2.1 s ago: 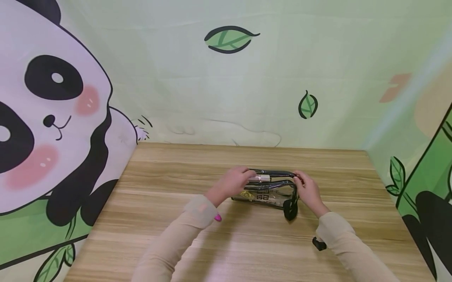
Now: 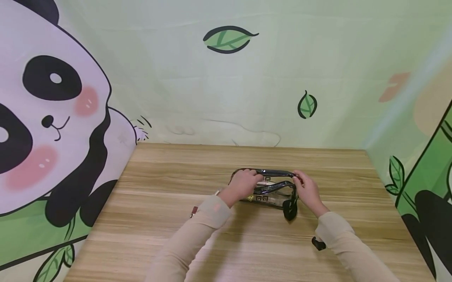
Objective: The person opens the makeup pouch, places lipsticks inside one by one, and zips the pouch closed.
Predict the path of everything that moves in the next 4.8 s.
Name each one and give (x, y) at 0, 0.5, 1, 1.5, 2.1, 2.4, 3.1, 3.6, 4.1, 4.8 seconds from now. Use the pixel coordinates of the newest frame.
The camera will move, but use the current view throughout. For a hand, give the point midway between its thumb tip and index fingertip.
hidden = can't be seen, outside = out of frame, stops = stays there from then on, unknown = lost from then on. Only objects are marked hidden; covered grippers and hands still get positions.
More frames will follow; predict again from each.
left hand: (253, 179) (254, 179) (254, 179) (254, 179) (254, 176) (251, 177) (233, 173) (222, 178) (213, 187) (205, 198)

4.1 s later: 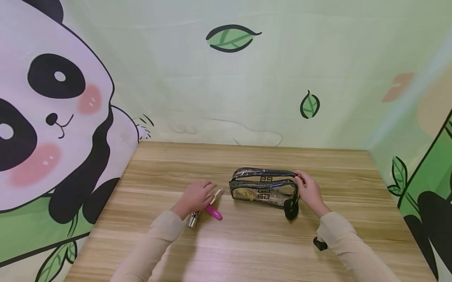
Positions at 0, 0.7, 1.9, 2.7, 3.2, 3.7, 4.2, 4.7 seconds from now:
dark red lipstick with silver base: (194, 219) (194, 219) (195, 219) (197, 212) (195, 203) (199, 195) (205, 187) (212, 179)
left hand: (214, 186) (207, 197) (199, 210) (195, 207) (194, 201) (198, 195) (201, 186) (208, 180)

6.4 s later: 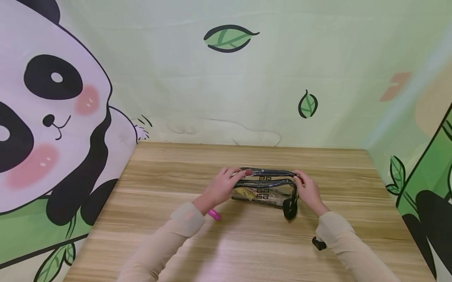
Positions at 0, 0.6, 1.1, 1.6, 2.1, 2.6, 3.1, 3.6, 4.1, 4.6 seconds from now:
dark red lipstick with silver base: (244, 173) (251, 173) (258, 176) (262, 180) (263, 183) hidden hidden hidden hidden hidden
left hand: (235, 175) (241, 173) (248, 174) (254, 180) (257, 184) (255, 180) (255, 178) (255, 177) (249, 174) (235, 168)

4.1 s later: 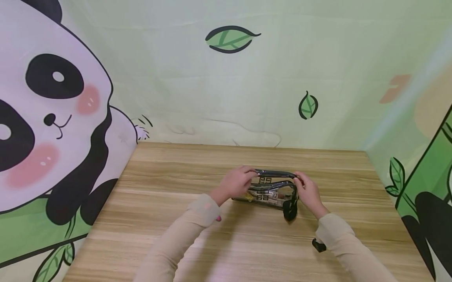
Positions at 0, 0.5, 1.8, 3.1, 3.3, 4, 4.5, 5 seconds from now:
gold lipstick with clear cap: hidden (214, 198) (214, 198) (218, 194) (219, 194) (220, 191) (218, 185) (215, 178)
left hand: (250, 174) (235, 168) (218, 188) (217, 191) (217, 191) (215, 190) (214, 186) (210, 181)

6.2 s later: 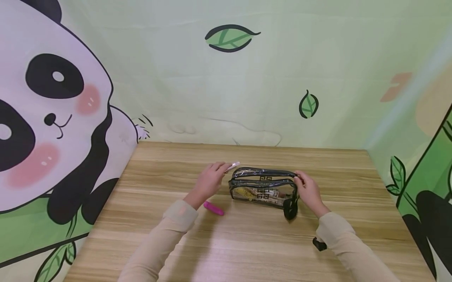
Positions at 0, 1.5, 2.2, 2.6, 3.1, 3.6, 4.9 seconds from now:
gold lipstick with clear cap: (232, 167) (263, 176) (267, 180) (267, 181) (267, 182) (267, 184) hidden
left hand: (225, 167) (251, 175) (256, 178) stops

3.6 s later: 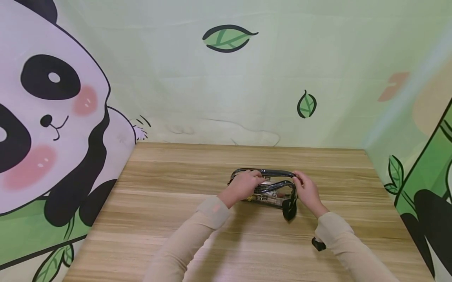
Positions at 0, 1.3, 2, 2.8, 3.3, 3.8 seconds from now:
left hand: (255, 179) (254, 178) (249, 176) (228, 179) (216, 188) (213, 194)

